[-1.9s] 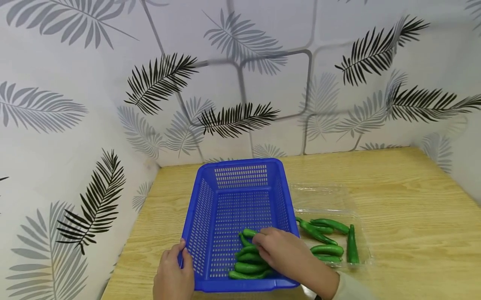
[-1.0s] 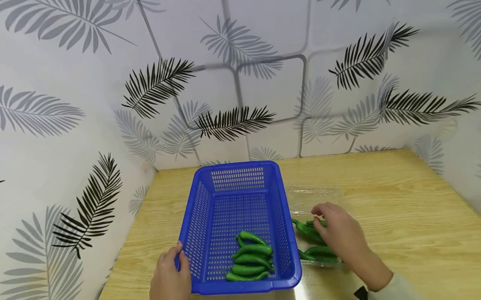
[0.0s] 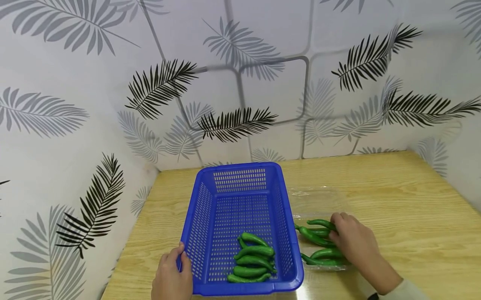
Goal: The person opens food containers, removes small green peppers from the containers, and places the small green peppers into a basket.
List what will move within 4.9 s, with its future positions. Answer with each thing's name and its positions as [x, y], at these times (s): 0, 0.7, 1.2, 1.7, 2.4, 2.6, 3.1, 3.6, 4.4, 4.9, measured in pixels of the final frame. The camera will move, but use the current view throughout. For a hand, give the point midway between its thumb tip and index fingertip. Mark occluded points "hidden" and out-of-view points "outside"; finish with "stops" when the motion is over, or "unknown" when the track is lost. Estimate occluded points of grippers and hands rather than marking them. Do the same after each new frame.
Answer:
small green pepper: [323, 223] [316, 214] [285, 229] [255, 249] [247, 267] [249, 269] [253, 275] stops
right hand: [325, 223] [314, 215] [286, 228] [264, 245] [259, 263] [259, 266] [258, 260] [273, 235] [324, 247] [322, 245]

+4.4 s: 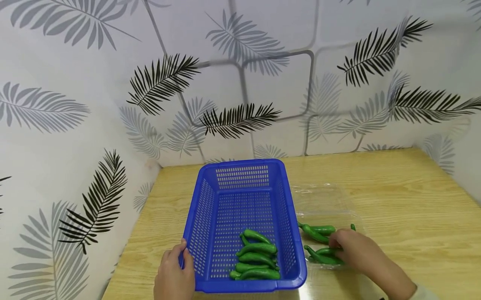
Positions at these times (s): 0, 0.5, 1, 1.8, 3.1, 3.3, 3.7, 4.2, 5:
small green pepper: [325, 251] [322, 247] [318, 236] [309, 229] [256, 258] [255, 259] [253, 259] [255, 263] [258, 263]
right hand: [327, 245] [325, 243] [318, 233] [308, 228] [262, 252] [262, 253] [265, 254] [261, 251] [312, 228]

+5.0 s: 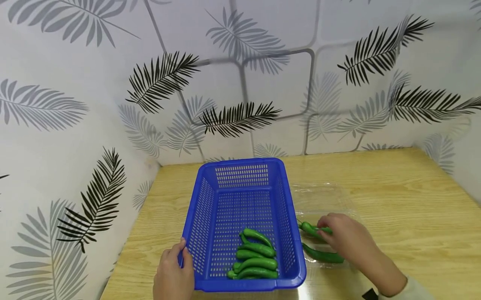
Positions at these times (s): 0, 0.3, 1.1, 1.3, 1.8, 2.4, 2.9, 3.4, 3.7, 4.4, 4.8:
small green pepper: [312, 231] [315, 233] [319, 227] [320, 225] [308, 222] [287, 233] [261, 256] [253, 266] [250, 270] stops
right hand: [311, 227] [315, 237] [318, 232] [318, 229] [307, 223] [290, 234] [270, 253] [263, 261] [264, 266] [263, 264] [274, 227]

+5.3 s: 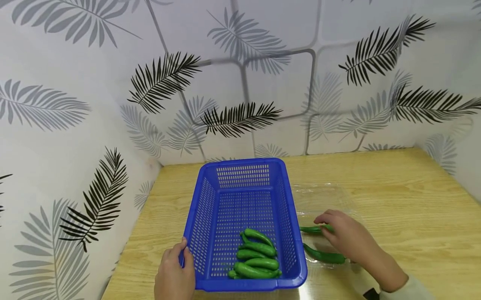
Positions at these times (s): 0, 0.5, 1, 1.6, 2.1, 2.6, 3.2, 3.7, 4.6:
small green pepper: [317, 230] [318, 229] [318, 231] [316, 217] [282, 236] [261, 258] [255, 261] [263, 251] [267, 253]
right hand: [312, 221] [319, 228] [320, 229] [310, 216] [282, 231] [264, 252] [262, 255] [265, 243] unknown

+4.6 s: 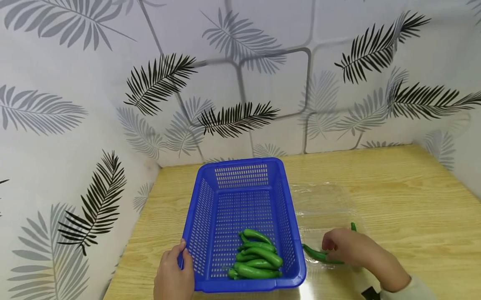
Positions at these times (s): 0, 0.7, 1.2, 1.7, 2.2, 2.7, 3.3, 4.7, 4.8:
small green pepper: hidden [320, 239] [304, 232] [276, 244] [256, 257] [251, 261] [253, 258] stops

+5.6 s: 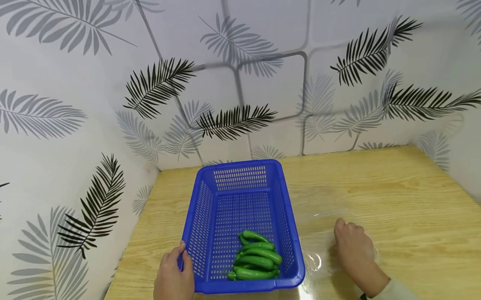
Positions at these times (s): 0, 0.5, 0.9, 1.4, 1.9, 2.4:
small green pepper: [338, 220] [328, 215] [297, 226] [260, 244] [245, 258] [245, 259]
right hand: [338, 228] [325, 221] [295, 225] [268, 244] [259, 252] [256, 250]

